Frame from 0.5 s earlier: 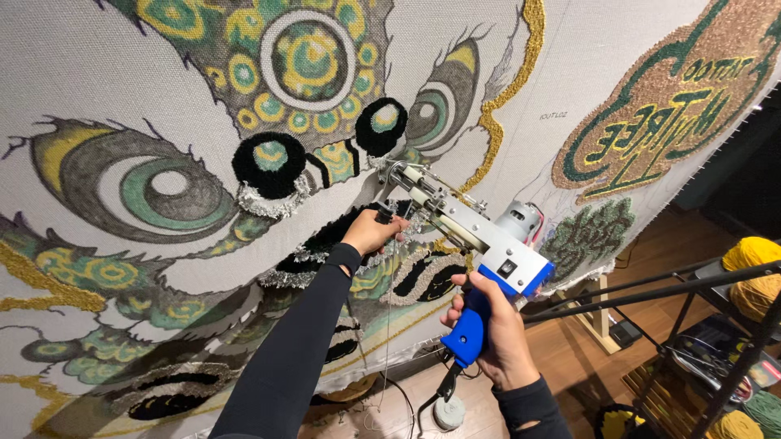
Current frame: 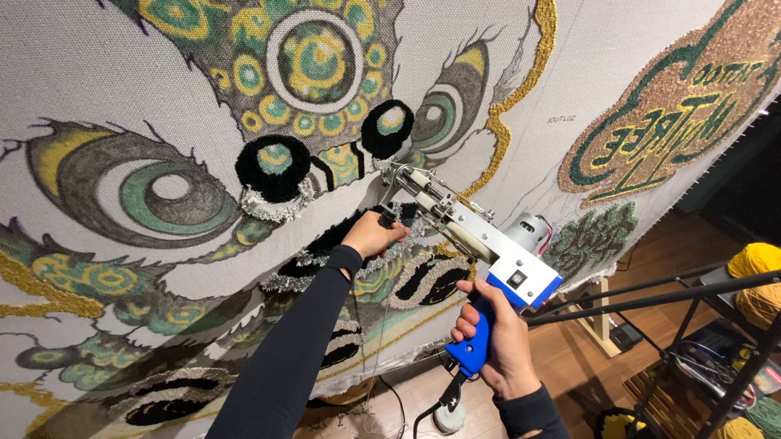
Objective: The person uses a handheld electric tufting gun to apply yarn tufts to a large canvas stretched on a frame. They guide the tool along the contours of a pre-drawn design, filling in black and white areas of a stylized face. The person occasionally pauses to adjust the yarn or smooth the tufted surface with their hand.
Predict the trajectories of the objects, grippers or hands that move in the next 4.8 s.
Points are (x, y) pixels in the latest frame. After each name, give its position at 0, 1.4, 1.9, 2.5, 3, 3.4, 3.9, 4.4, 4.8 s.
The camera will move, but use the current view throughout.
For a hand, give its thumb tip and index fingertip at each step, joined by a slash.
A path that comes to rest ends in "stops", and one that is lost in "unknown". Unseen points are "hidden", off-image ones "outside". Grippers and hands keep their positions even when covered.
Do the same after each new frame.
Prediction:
blue and silver tufting gun: (498, 249) (500, 236) (502, 233) (505, 230) (506, 226) (507, 225) (509, 221) (503, 220) (496, 220)
left hand: (408, 228)/(399, 239) (408, 209)/(402, 221) (412, 207)/(405, 219) (414, 204)/(407, 216) (417, 200)/(411, 211) (419, 198)/(414, 208) (426, 195)/(422, 207) (425, 189)/(421, 203) (424, 186)/(425, 195)
right hand: (483, 284)/(459, 284) (487, 272)/(470, 279) (487, 269)/(475, 278) (491, 269)/(476, 274) (494, 263)/(481, 270) (497, 264)/(484, 268) (501, 263)/(493, 268) (500, 268)/(500, 273) (497, 269)/(498, 270)

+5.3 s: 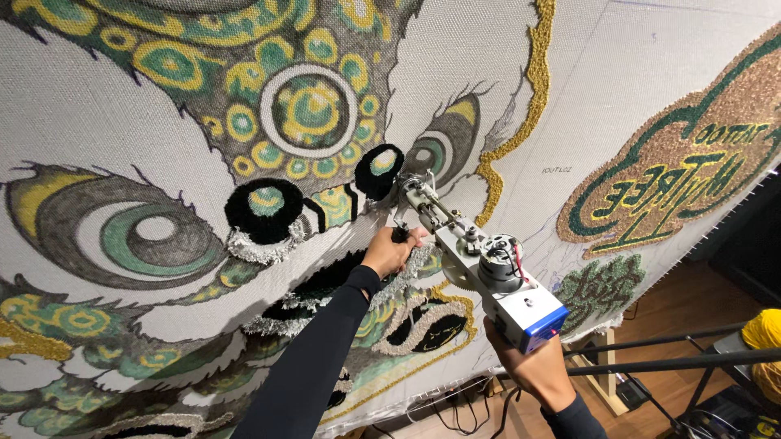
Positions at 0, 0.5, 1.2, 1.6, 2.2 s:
blue and silver tufting gun: (486, 276) (485, 274) (484, 274) (523, 273) (607, 295)
left hand: (421, 232)/(416, 244) (421, 227)/(426, 235) (421, 228)/(427, 233) (440, 250)/(448, 240) (481, 283)/(487, 286)
right hand: (490, 331)/(495, 317) (493, 328)/(495, 315) (497, 329)/(501, 313) (536, 333)/(543, 306) (628, 362)/(615, 351)

